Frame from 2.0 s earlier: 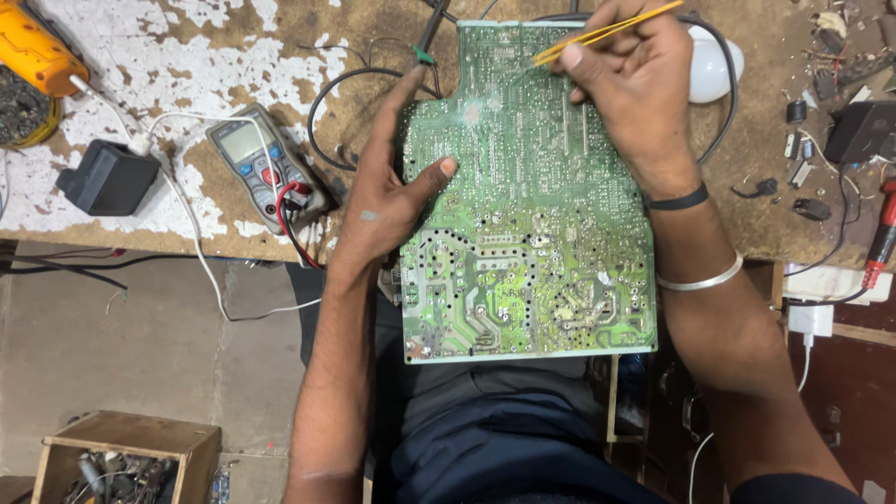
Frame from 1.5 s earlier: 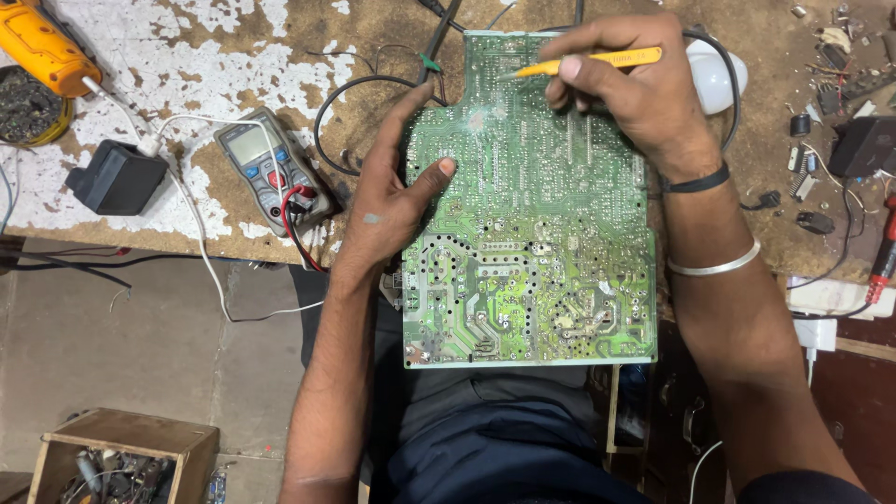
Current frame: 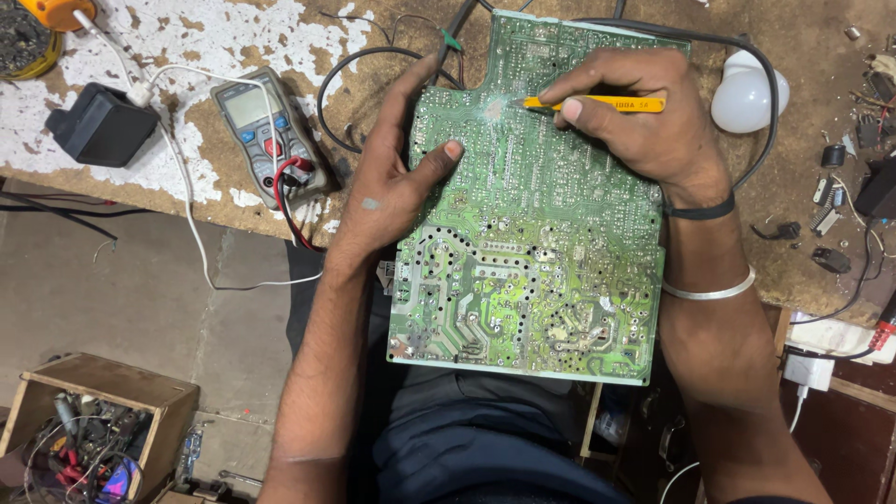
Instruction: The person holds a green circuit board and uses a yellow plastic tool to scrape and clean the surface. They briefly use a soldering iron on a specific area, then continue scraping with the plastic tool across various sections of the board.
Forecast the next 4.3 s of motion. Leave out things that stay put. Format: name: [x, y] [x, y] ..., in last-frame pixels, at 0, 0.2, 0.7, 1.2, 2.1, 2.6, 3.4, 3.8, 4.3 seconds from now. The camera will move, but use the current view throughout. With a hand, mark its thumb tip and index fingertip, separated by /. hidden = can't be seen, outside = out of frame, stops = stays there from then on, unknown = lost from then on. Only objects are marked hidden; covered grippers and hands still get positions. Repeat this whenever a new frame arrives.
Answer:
yellow tweezers: [591, 104] [587, 89] [595, 90] [592, 107] [564, 132] [586, 104] [566, 161] [568, 161] [553, 168]
left hand: [462, 152]/[431, 60] [456, 143]/[425, 58] [453, 138]/[434, 62] [436, 134]/[435, 68] [462, 151]/[440, 68] stops
right hand: [564, 105]/[554, 93] [554, 107]/[551, 79] [564, 110]/[561, 98] [576, 111]/[572, 88] [547, 153]/[541, 131] [564, 130]/[560, 122] [549, 194]/[539, 173] [552, 196]/[543, 173] [535, 207]/[524, 186]

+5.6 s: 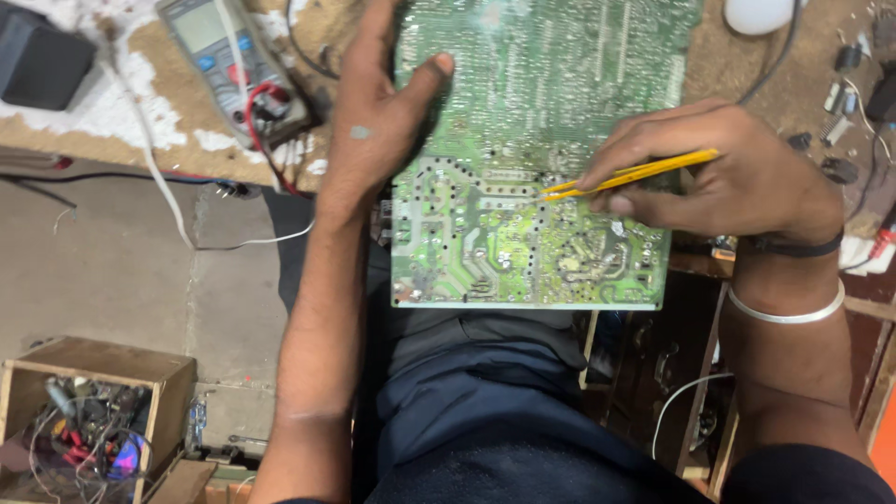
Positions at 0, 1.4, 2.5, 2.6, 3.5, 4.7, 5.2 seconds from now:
yellow tweezers: [627, 174] [767, 157] [749, 120] [745, 126] [645, 100] [628, 92] [581, 23]
left hand: [444, 64]/outside [430, 78]/outside [430, 81]/outside [431, 81]/outside [431, 78]/[410, 1] [431, 77]/outside [438, 70]/outside
right hand: [619, 209]/[593, 186] [708, 176]/[706, 154] [735, 135]/[739, 106] [724, 146]/[736, 106] [599, 145]/[621, 103] [592, 143]/[601, 107] [554, 50]/[559, 30]

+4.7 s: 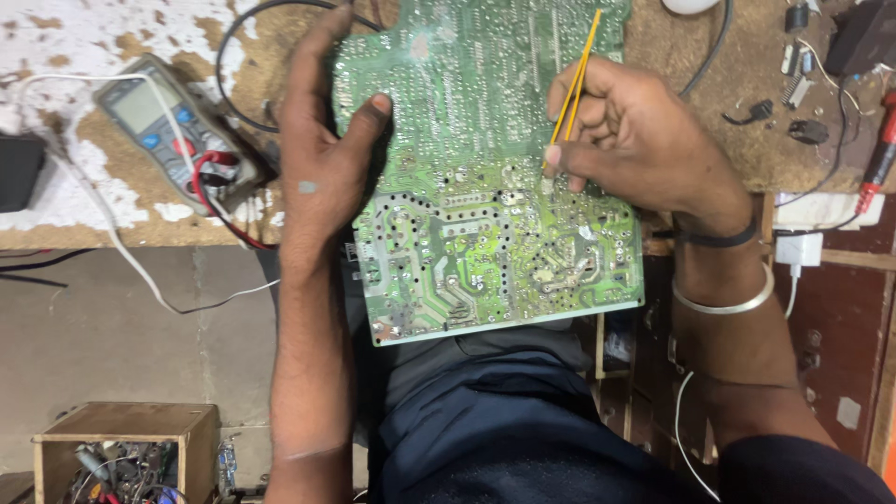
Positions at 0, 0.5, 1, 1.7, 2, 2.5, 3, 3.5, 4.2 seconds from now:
yellow tweezers: [574, 92] [513, 35] [527, 34] [522, 33] [520, 37] [521, 35] [523, 28] [528, 19] [530, 15]
right hand: [549, 148]/[550, 111] [490, 66]/[493, 45] [494, 70]/[501, 49] [494, 60]/[502, 46] [492, 64]/[503, 45] [491, 64]/[503, 46] [491, 62]/[504, 44] [494, 62]/[505, 43] [490, 67]/[497, 49]

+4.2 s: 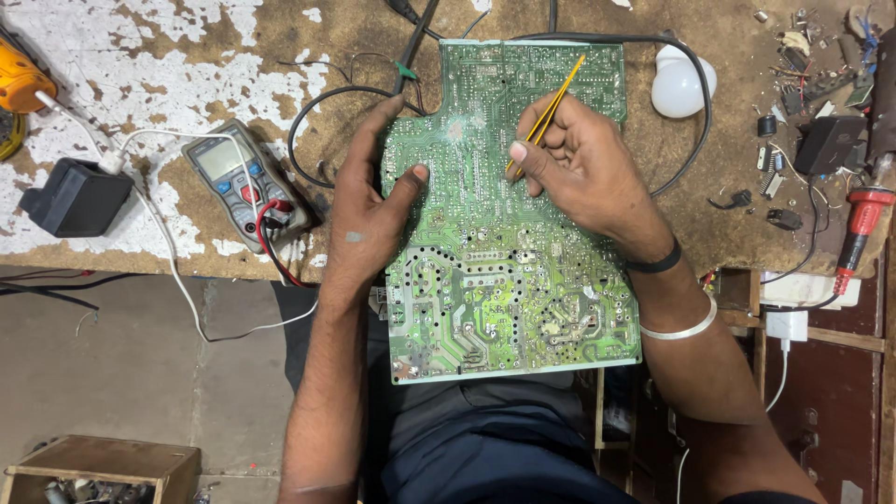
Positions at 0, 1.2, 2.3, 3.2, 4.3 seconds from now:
yellow tweezers: [546, 116] [545, 118] [540, 119] [541, 138] [533, 115]

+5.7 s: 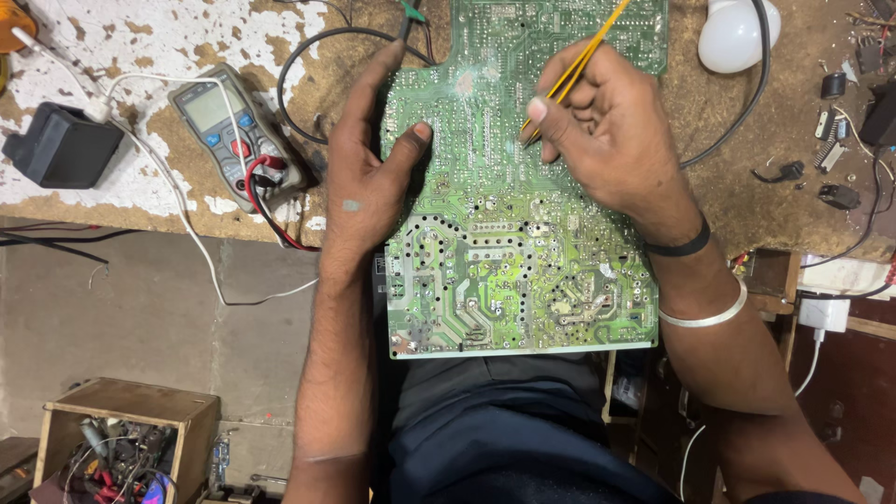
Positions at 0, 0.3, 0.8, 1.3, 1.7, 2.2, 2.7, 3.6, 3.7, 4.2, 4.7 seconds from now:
yellow tweezers: [574, 71] [577, 75] [572, 84] [568, 94] [569, 90] [567, 93] stops
right hand: [531, 102]/[544, 85] [534, 111]/[546, 92] [530, 118]/[541, 96] [532, 132]/[543, 111] [532, 123]/[544, 101] [531, 126]/[542, 105] stops

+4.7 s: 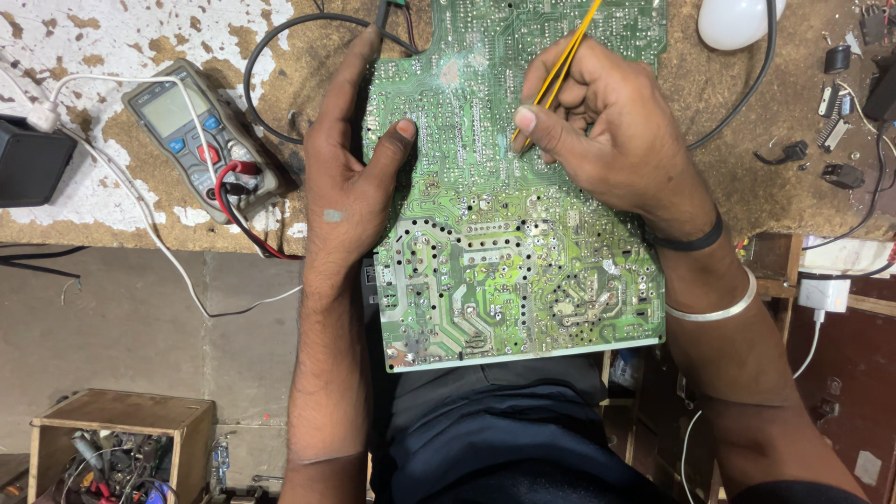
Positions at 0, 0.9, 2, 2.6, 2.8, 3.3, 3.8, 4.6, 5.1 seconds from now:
right hand: [521, 116]/[532, 94] [522, 112]/[532, 90] [522, 110]/[532, 90] [519, 111]/[530, 87] [520, 105]/[532, 81] [517, 102]/[529, 78] [524, 89]/[537, 67] stops

